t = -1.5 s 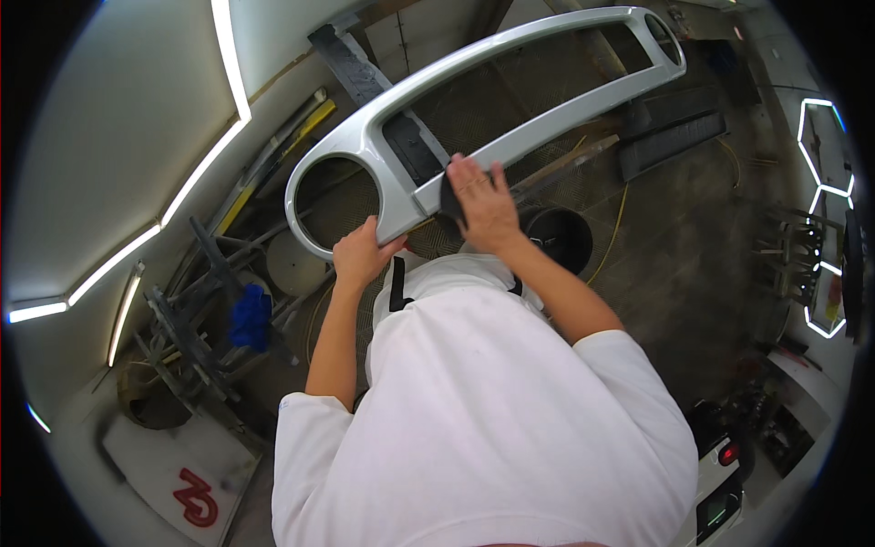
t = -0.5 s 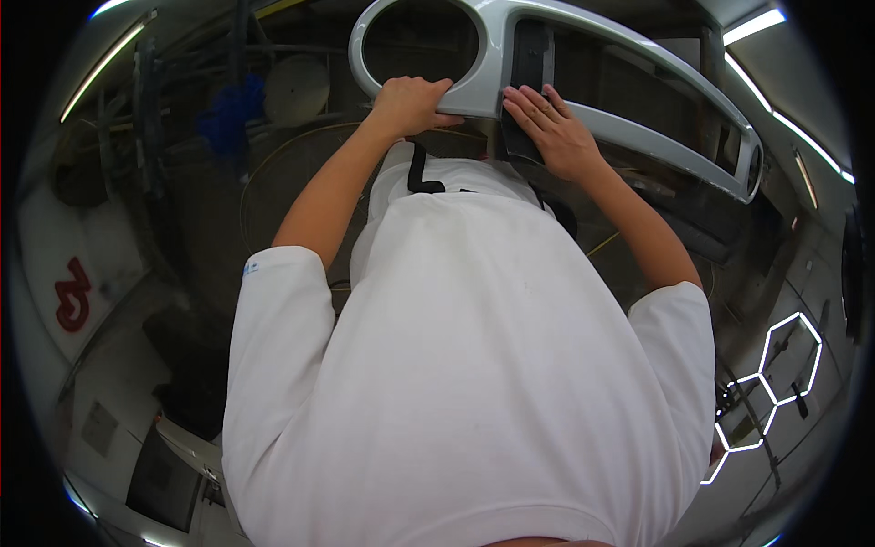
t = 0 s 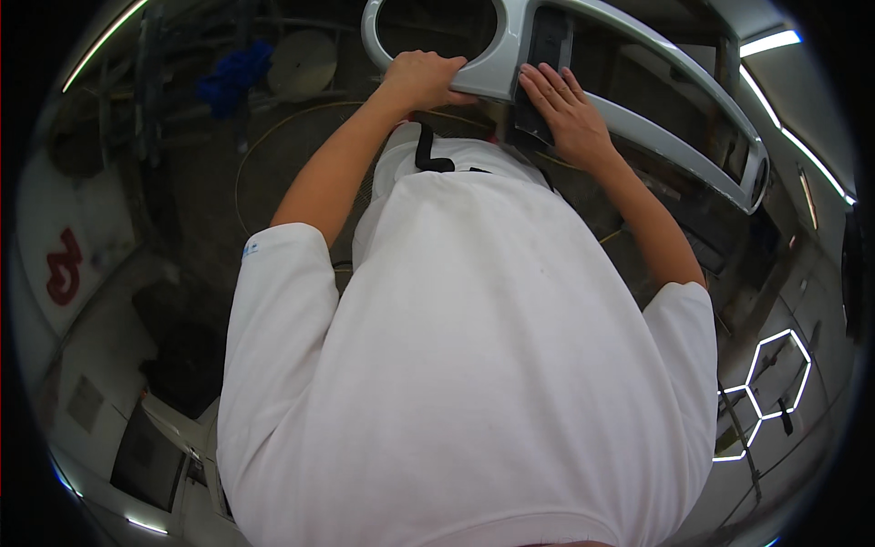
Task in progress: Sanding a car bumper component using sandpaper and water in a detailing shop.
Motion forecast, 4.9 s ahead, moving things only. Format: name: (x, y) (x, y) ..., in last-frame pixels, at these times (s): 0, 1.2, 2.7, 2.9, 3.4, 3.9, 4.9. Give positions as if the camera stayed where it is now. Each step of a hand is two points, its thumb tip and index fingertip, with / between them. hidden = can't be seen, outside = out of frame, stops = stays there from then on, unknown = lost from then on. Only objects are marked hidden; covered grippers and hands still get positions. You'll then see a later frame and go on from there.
black sandpaper sheet: (533, 114) (567, 133) (532, 128) (530, 113) (586, 120) (614, 129) (534, 113)
right hand: (560, 117)/(529, 75) (574, 134)/(544, 111) (538, 138)/(538, 90) (533, 130)/(532, 76) (582, 130)/(588, 89) (604, 132)/(627, 103) (537, 124)/(520, 78)

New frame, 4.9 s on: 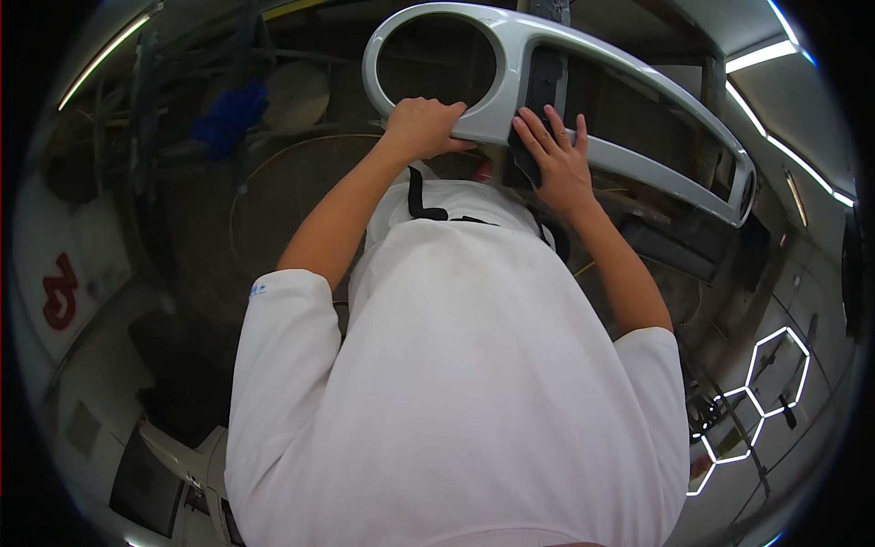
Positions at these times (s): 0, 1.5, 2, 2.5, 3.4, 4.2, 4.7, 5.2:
black sandpaper sheet: (528, 155) (518, 156) (521, 148) (500, 148) (513, 149) (683, 187) (695, 192) (684, 186)
left hand: (469, 147)/(450, 119) (469, 145)/(449, 117) (466, 150)/(446, 120) (465, 150)/(442, 120) (478, 140)/(494, 88) (516, 150)/(531, 119) (511, 148)/(523, 116) (502, 149)/(517, 117)
right hand: (531, 163)/(514, 121) (533, 159)/(516, 122) (524, 150)/(533, 113) (506, 160)/(513, 114) (524, 158)/(543, 118) (677, 192)/(694, 179) (688, 194)/(704, 183) (674, 190)/(693, 177)

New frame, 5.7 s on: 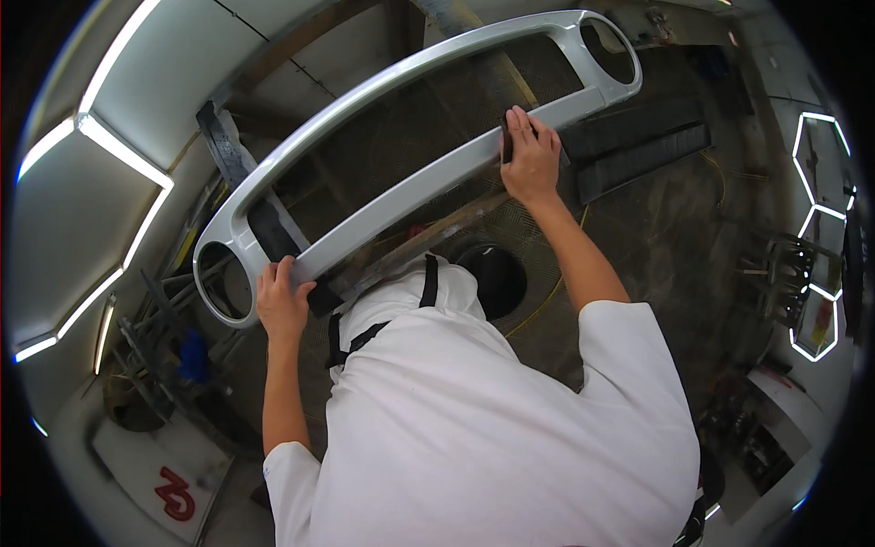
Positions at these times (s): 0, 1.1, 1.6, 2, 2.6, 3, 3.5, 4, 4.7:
black sandpaper sheet: (510, 141) (563, 117) (528, 119) (378, 219) (323, 268) (400, 290) (339, 241) (405, 170) (431, 125)
left hand: (307, 285)/(290, 259) (312, 281)/(294, 254) (315, 280)/(296, 253) (313, 284)/(295, 258) (389, 195)/(387, 173) (407, 196)/(398, 173) (389, 176)/(383, 172) (371, 168)/(378, 165) (358, 180)/(355, 178)
right hand: (511, 151)/(511, 114) (553, 116)/(571, 97) (518, 120)/(529, 95) (380, 234)/(375, 192) (307, 285)/(327, 260) (397, 289)/(407, 270) (325, 244)/(363, 231) (388, 166)/(431, 167) (415, 134)/(468, 132)

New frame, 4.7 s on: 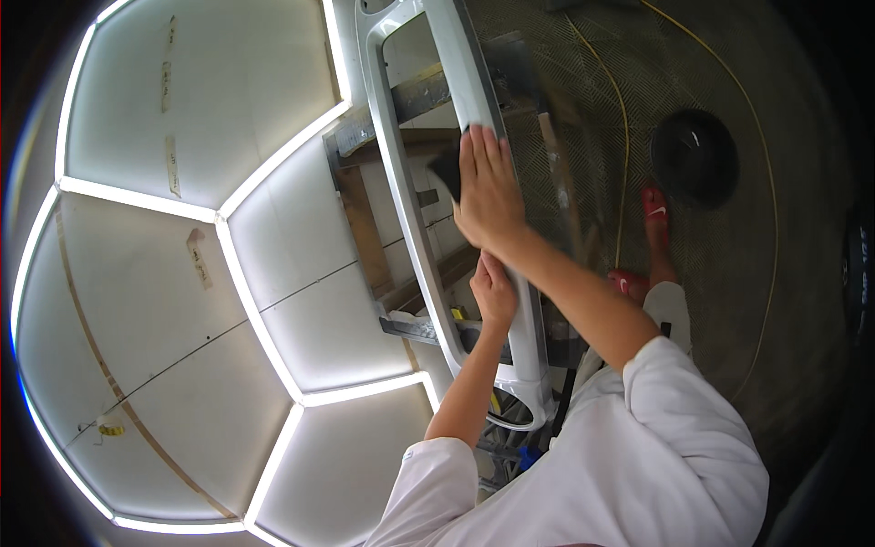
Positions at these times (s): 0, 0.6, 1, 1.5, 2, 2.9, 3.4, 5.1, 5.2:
black sandpaper sheet: (453, 170) (423, 19) (427, 45) (422, 27) (444, 8) (433, 33) (441, 0) (414, 31) (416, 19)
left hand: (489, 250)/(496, 247) (497, 259)/(498, 246) (491, 261)/(489, 248) (493, 260)/(491, 247) (495, 263)/(493, 251) (481, 151)/(470, 130) (476, 134)/(468, 120) (457, 143)/(449, 131) (463, 131)/(458, 121)
right hand: (460, 185)/(469, 135) (439, 22)/outside (437, 50)/(449, 16) (431, 25)/outside (427, 13)/(461, 3) (410, 37)/(452, 24) (424, 6)/(454, 3) (410, 43)/(440, 17) (414, 34)/(441, 9)

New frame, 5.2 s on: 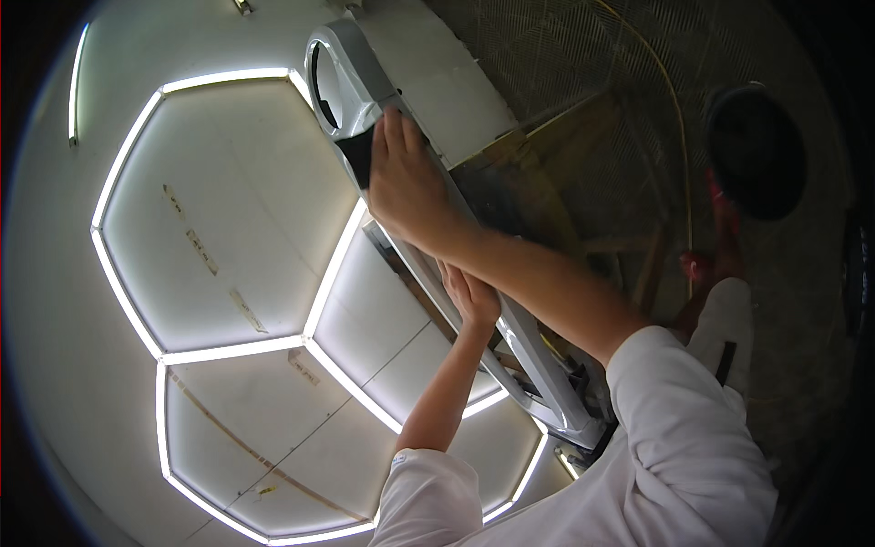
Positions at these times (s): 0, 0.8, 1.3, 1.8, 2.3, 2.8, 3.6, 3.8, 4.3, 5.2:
black sandpaper sheet: (362, 152) (370, 115) (385, 221) (399, 197) (367, 112) (369, 189) (403, 227) (391, 158) (434, 240) (512, 347)
left hand: (462, 257)/(457, 234) (480, 255)/(471, 235) (450, 266)/(438, 263) (479, 265)/(476, 252) (456, 246)/(457, 225) (442, 259)/(423, 245) (449, 257)/(434, 239) (461, 239)/(450, 221) (443, 245)/(421, 216) (422, 237)/(413, 203)
right hand: (371, 169)/(381, 120) (383, 143)/(404, 98) (372, 235)/(395, 180) (390, 203)/(419, 162) (373, 156)/(396, 112) (381, 205)/(388, 156) (395, 247)/(416, 206) (384, 183)/(411, 146) (427, 260)/(447, 222) (499, 364)/(520, 328)

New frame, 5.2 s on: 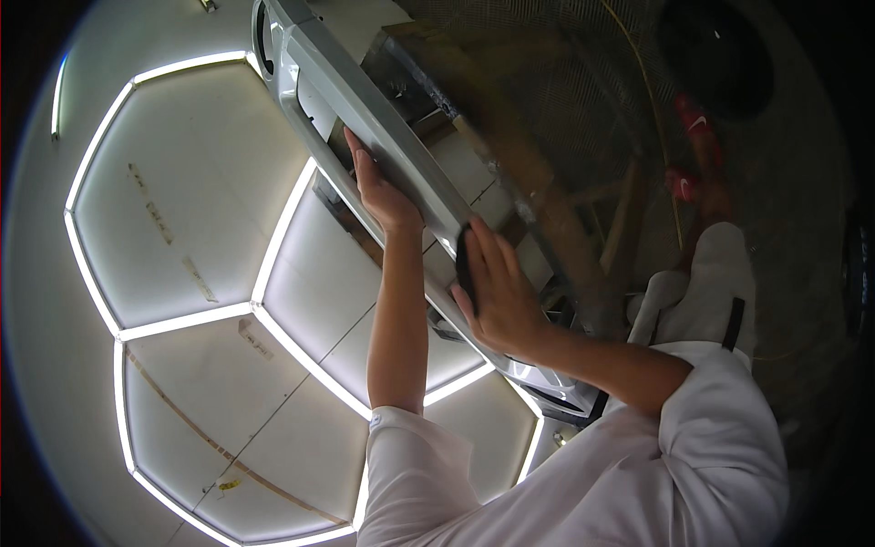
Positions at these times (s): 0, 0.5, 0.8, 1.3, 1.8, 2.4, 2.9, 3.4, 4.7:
black sandpaper sheet: (468, 263) (471, 278) (458, 263) (440, 233) (434, 223) (363, 134) (364, 146) (408, 187) (334, 115)
left hand: (354, 147)/(349, 123) (346, 152)/(348, 119) (342, 153)/(346, 121) (341, 147)/(345, 114) (349, 152)/(352, 122) (361, 160)/(363, 127) (359, 174)/(355, 145) (364, 162)/(364, 137) (394, 187)/(377, 172)
right hand: (455, 290)/(473, 235) (470, 297)/(479, 238) (448, 283)/(470, 229) (431, 258)/(453, 201) (424, 245)/(446, 192) (362, 158)/(384, 108) (360, 169)/(381, 121) (395, 201)/(407, 152) (329, 139)/(350, 92)

